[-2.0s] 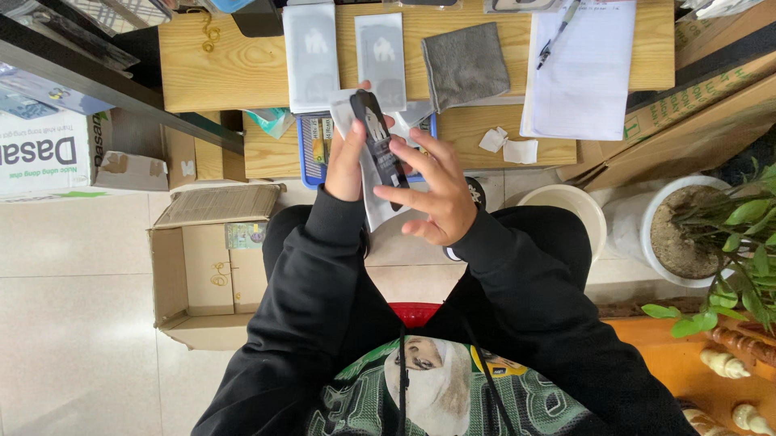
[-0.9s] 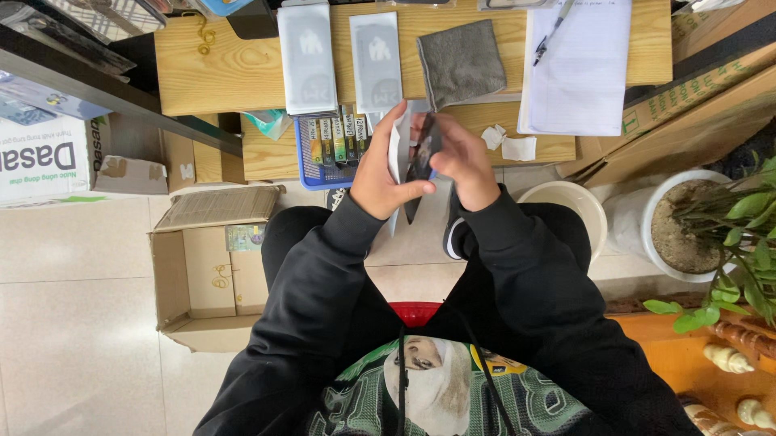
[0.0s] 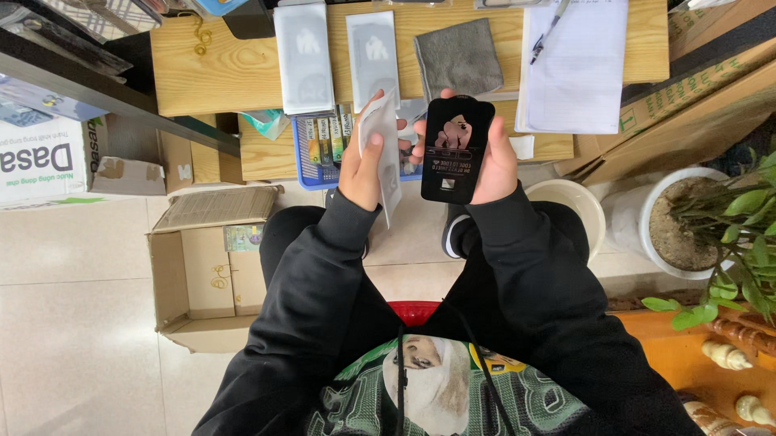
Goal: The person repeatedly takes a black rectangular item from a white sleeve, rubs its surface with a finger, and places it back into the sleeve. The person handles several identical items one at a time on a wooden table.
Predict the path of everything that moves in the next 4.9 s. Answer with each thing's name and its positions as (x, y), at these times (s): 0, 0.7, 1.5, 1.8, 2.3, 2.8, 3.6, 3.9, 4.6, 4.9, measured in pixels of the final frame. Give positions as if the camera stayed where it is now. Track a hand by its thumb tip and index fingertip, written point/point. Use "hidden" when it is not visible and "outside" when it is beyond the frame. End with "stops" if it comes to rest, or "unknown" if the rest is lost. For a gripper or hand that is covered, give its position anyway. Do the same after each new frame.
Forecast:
black screen protector with gorilla print: (456, 150) (453, 149) (448, 161) (488, 124) (464, 127) (455, 132) (413, 131) hidden hidden hidden
white translucent sleeve: (383, 155) (397, 137) (405, 153) (411, 155) (408, 160) (410, 160) (406, 184) (407, 186) (414, 174) (413, 176)
left hand: (377, 139)/(381, 100) (390, 143)/(395, 133) (411, 154)/(420, 143) (407, 155)/(412, 149) (407, 166)/(418, 149) (414, 165)/(424, 154) (408, 151)/(408, 154) (412, 147)/(412, 151) (421, 168)/(415, 150) (423, 169)/(418, 155)
right hand: (502, 125)/(444, 99) (491, 131)/(456, 90) (468, 141)/(447, 106) (541, 104)/(530, 68) (517, 103)/(511, 93) (492, 109)/(517, 89) (418, 162)/(413, 125) (417, 164)/(413, 143) (425, 151)/(427, 133) (425, 154)/(426, 148)

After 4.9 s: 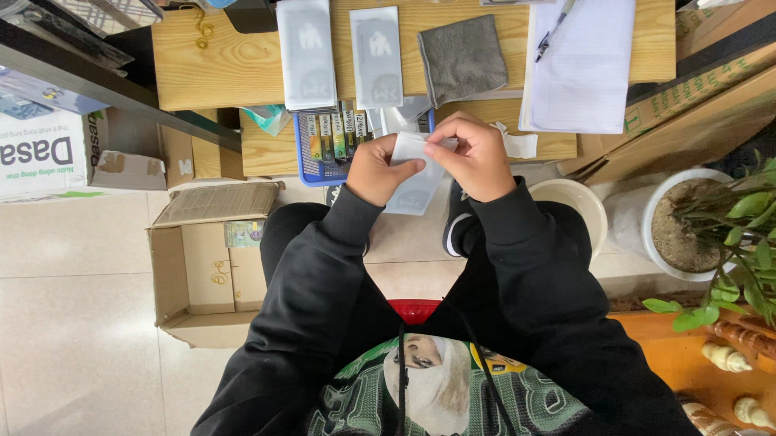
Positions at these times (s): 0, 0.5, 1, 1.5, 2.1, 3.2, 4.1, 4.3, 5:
white translucent sleeve: (416, 173) (414, 163) (409, 162) (412, 126) (419, 128) (423, 122) (415, 125) (410, 123) (406, 98)
left hand: (426, 166)/(422, 153) (423, 163)/(422, 149) (411, 151)/(404, 138) (391, 138)/(370, 121) (406, 140)/(372, 128) (367, 120)/(382, 117) (399, 135)/(375, 106) (387, 129)/(371, 115) (370, 119)/(339, 94)
right hand: (429, 151)/(429, 146) (424, 153)/(430, 151) (426, 144)/(431, 129) (437, 130)/(453, 125) (426, 140)/(461, 133) (439, 121)/(446, 120) (429, 133)/(457, 124) (440, 125)/(455, 119) (447, 125)/(448, 127)

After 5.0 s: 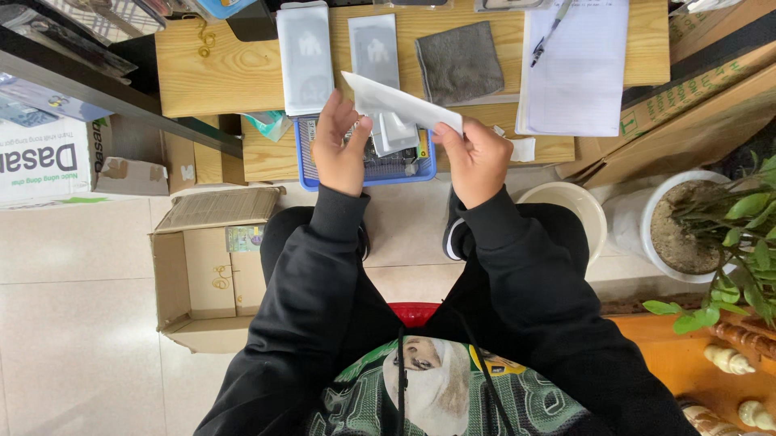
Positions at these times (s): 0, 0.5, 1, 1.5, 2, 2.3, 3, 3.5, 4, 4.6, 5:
white translucent sleeve: (403, 103) (336, 78) (309, 59) stops
white translucent sleeve: (373, 56) (373, 56) (373, 56) (373, 56) (373, 56) (373, 56) (406, 99) (384, 142) (381, 149) (397, 147) (424, 182)
black screen protector with gorilla print: hidden hidden hidden hidden hidden hidden hidden hidden hidden (395, 86) (435, 121)
left hand: (368, 124)/(338, 100) (330, 114)/(303, 78) (284, 83)/(270, 48) (338, 91)/(299, 62) (355, 91)/(336, 66) (394, 109)/(394, 136) (411, 153)/(407, 160) (342, 122)/(376, 116) (369, 144)/(409, 131) (398, 148)/(420, 146) (419, 177)/(452, 188)
right hand: (444, 129)/(444, 131) (422, 153)/(419, 157) (418, 159)/(417, 162) (420, 166)/(420, 171) (422, 164)/(420, 166) (423, 161)/(424, 161) (425, 126)/(437, 126) (397, 177)/(390, 179) (384, 196)/(395, 213) (390, 193)/(396, 187) (477, 152)/(440, 105)

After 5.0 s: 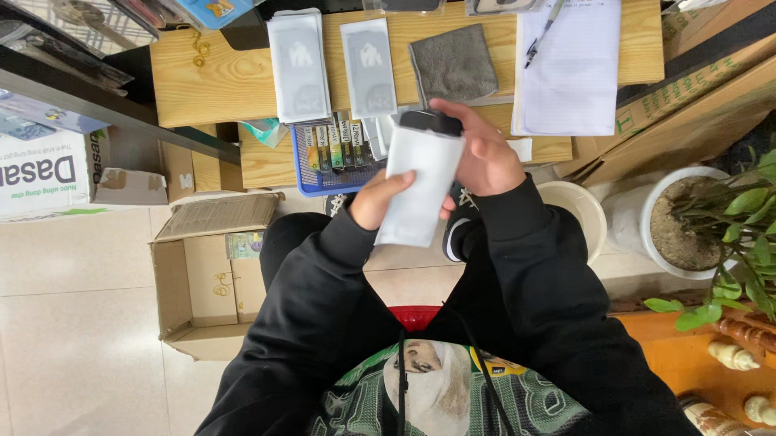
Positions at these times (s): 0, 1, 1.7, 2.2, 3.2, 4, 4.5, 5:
white translucent sleeve: (418, 185) (446, 227) (420, 195) (405, 183) (346, 148) (390, 172) (369, 158) (395, 182)
black screen protector with gorilla print: (429, 124) (517, 111) (422, 182) (411, 171) (351, 140) (398, 168) (374, 152) (408, 178)
left hand: (415, 180)/(448, 190) (437, 223)/(489, 225) (391, 158)/(457, 183) (382, 155)/(432, 157) (309, 121)/(374, 113) (375, 146)/(420, 151) (329, 131)/(401, 125) (384, 153)/(434, 186)
right hand: (471, 154)/(434, 108) (583, 84)/(549, 47) (457, 132)/(430, 118) (432, 165)/(424, 108) (366, 259)/(337, 215) (426, 179)/(419, 122) (374, 240)/(346, 199) (426, 187)/(400, 134)

